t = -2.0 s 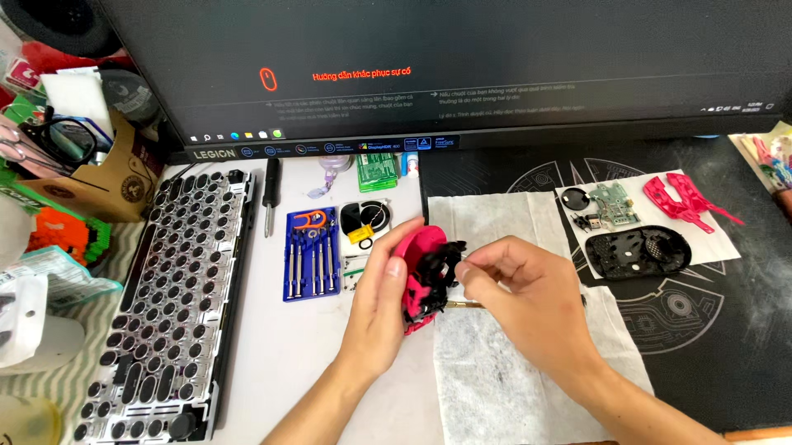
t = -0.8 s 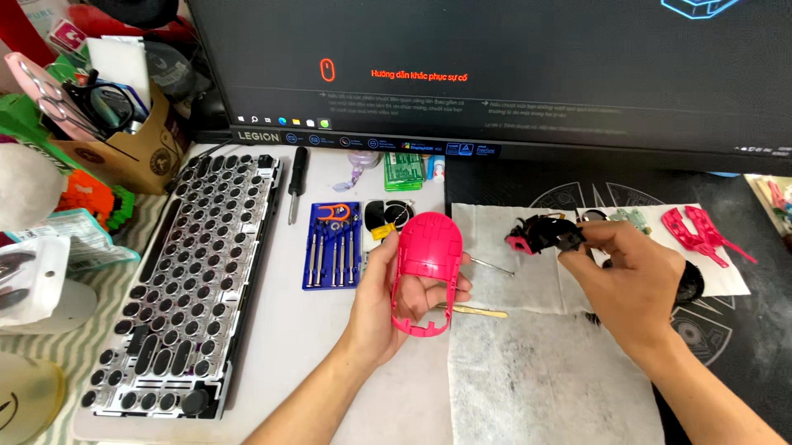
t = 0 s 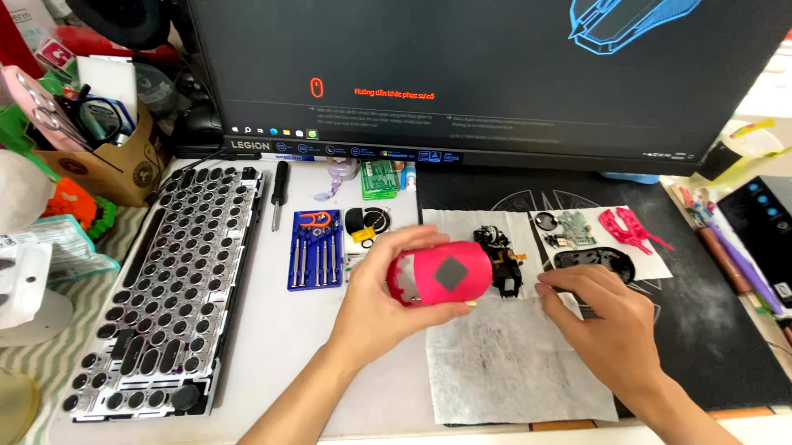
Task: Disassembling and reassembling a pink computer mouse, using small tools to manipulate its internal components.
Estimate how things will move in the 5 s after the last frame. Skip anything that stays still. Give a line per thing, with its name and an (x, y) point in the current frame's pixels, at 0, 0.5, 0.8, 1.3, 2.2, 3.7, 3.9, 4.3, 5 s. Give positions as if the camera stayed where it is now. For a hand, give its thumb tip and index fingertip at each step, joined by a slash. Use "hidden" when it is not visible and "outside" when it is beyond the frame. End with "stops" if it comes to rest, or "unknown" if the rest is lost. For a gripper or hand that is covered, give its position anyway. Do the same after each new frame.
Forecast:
pink mouse top shell: (442, 273) (458, 283) (444, 264) (453, 270) (466, 266) (462, 268) (460, 273) (460, 279) (470, 283)
dark gray square sticker: (450, 273) (463, 290) (442, 267) (441, 265) (450, 259) (448, 255) (447, 257) (446, 260) (452, 270)
left hand: (466, 312)/(432, 230) (473, 318)/(456, 256) (461, 292)/(440, 235) (476, 311)/(444, 239) (448, 276)/(450, 263) (442, 269)/(441, 259) (439, 271)/(436, 263) (439, 270)/(433, 277) (443, 278)/(443, 289)
right hand: (546, 286)/(543, 285) (472, 316)/(477, 255) (453, 300)/(453, 223) (482, 290)/(451, 239) (467, 297)/(471, 224) (457, 294)/(477, 229) (457, 298)/(476, 234) (463, 290)/(466, 237) (484, 275)/(456, 262)

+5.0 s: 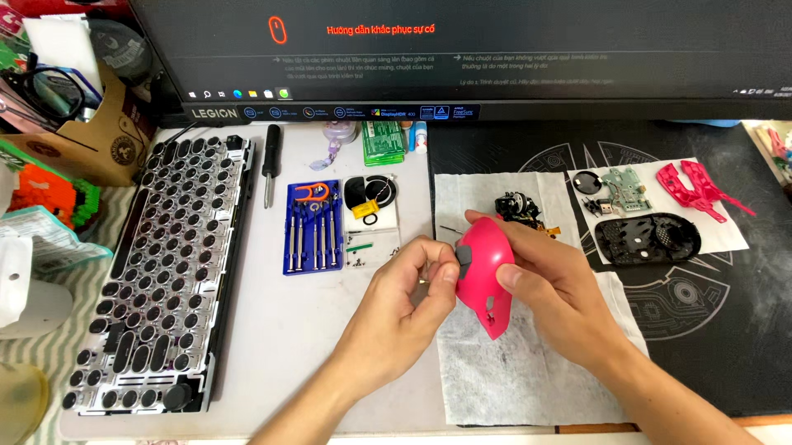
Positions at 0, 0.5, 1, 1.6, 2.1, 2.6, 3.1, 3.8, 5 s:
left hand: (451, 269)/(451, 282) (434, 249)/(451, 250) (461, 268)/(460, 251) (452, 262)/(457, 258) (447, 262)/(452, 257) (447, 262)/(452, 261) (447, 264)/(453, 260) (447, 265)/(454, 261) (435, 251)/(449, 245)
right hand: (502, 267)/(469, 246) (513, 256)/(472, 241) (493, 270)/(483, 208) (493, 276)/(480, 213) (494, 274)/(477, 216) (499, 274)/(477, 223) (508, 263)/(471, 228) (511, 264)/(467, 225) (524, 243)/(472, 233)

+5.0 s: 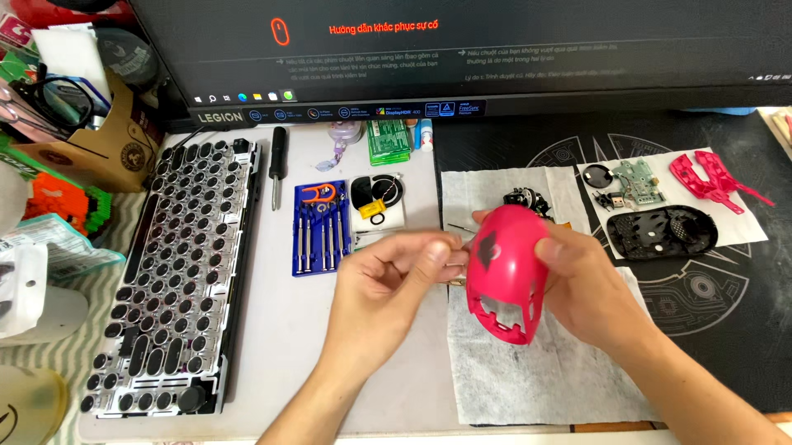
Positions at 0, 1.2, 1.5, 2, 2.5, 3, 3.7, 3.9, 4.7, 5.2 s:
pink mouse top shell: (507, 269) (511, 282) (517, 275) (493, 288) (495, 288) (498, 285) (499, 283) (506, 277) (499, 286) (500, 283)
dark gray square sticker: (486, 251) (471, 250) (479, 244) (466, 259) (468, 265) (468, 263) (467, 256) (476, 255) (464, 267) (458, 264)
left hand: (444, 250)/(458, 243) (449, 255)/(451, 258) (446, 256)/(463, 238) (460, 268)/(463, 259) (461, 271)/(463, 265) (457, 269)/(461, 261) (458, 268)/(464, 249) (446, 266)/(440, 226) (465, 283)/(445, 224) (461, 278)/(436, 215)
right hand: (534, 240)/(481, 230) (529, 229)/(486, 252) (537, 221)/(490, 229) (514, 273)/(478, 234) (527, 275)/(477, 233) (533, 278)/(479, 231) (536, 267)/(481, 229) (540, 262)/(490, 221) (510, 289)/(488, 227) (515, 275)/(489, 226)

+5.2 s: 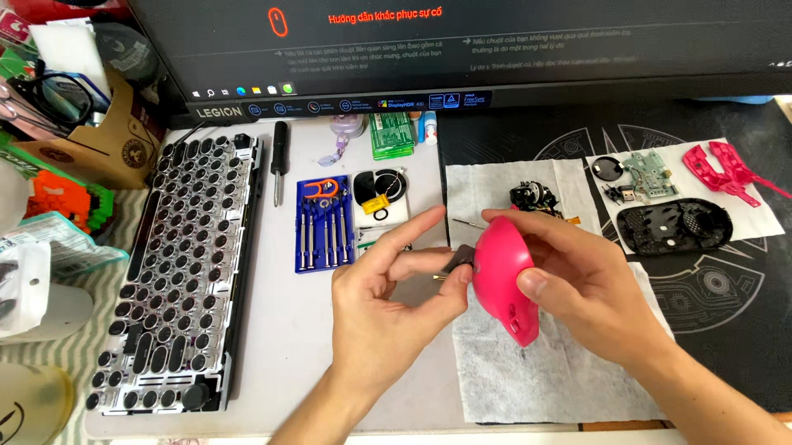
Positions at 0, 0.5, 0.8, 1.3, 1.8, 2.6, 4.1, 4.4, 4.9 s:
pink mouse top shell: (505, 278) (499, 281) (498, 281) (506, 271) (495, 271) (502, 284) (492, 278) (486, 282) (501, 287)
left hand: (465, 274)/(439, 210) (466, 274)/(439, 212) (461, 272)/(435, 212) (468, 273)/(443, 218) (462, 270)/(444, 215) (462, 276)/(455, 222) (462, 270)/(430, 195) (455, 272)/(432, 206) (456, 284)/(442, 221)
right hand: (520, 271)/(494, 220) (511, 281)/(488, 221) (513, 279)/(488, 222) (520, 271)/(494, 212) (505, 282)/(493, 215) (517, 266)/(492, 232) (501, 281)/(493, 217) (495, 285)/(486, 221) (518, 273)/(487, 232)

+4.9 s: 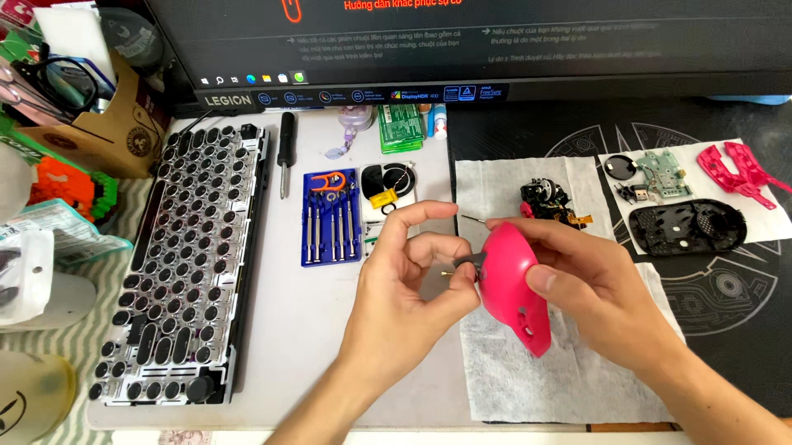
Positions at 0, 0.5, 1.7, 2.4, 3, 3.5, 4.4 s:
pink mouse top shell: (512, 284) (545, 274) (534, 275) (553, 256) (554, 252) (514, 323) (483, 356)
dark gray square sticker: (470, 262) (505, 266) (485, 268) (459, 244) (347, 173) (298, 241) (276, 304)
left hand: (468, 281)/(455, 216) (480, 274)/(482, 232) (469, 262)/(473, 270) (442, 250)/(447, 246) (329, 169)/(328, 157) (309, 247)/(301, 218) (251, 282)/(265, 267)
right hand: (531, 270)/(499, 228) (561, 236)/(500, 235) (561, 260)/(512, 224) (605, 243)/(532, 200) (600, 234)/(537, 200) (559, 289)/(488, 243) (507, 322)/(453, 291)

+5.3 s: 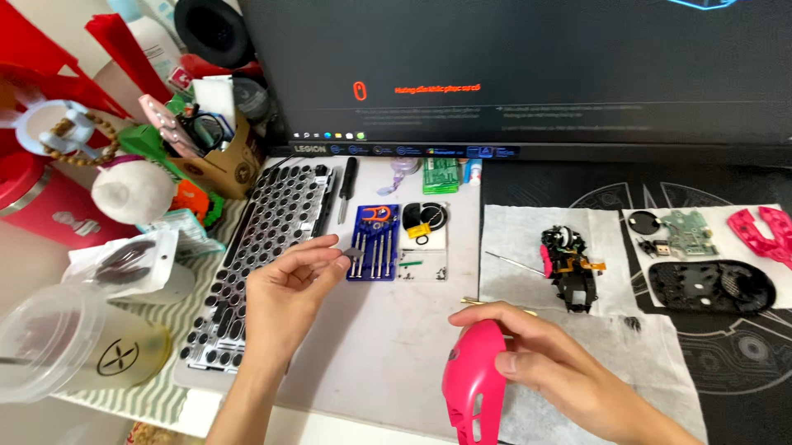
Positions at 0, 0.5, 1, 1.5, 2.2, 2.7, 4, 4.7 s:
pink mouse top shell: (474, 378) (470, 380) (468, 378) (467, 380) (478, 360) (500, 326) (486, 341) (479, 340)
dark gray square sticker: (351, 253) (370, 231) (411, 217) (422, 224) stops
left hand: (342, 263)/(340, 255) (375, 243)/(367, 221) (408, 218)/(405, 216) (416, 215)/(413, 223) (404, 203)/(406, 196) (471, 335)/(476, 298) (449, 346)/(449, 342) (439, 341)/(444, 336)
right hand: (495, 357)/(452, 327) (489, 361)/(449, 331) (489, 365)/(449, 334) (486, 369)/(446, 338) (508, 338)/(467, 302) (541, 329)/(505, 267) (502, 379)/(494, 316) (495, 379)/(490, 313)

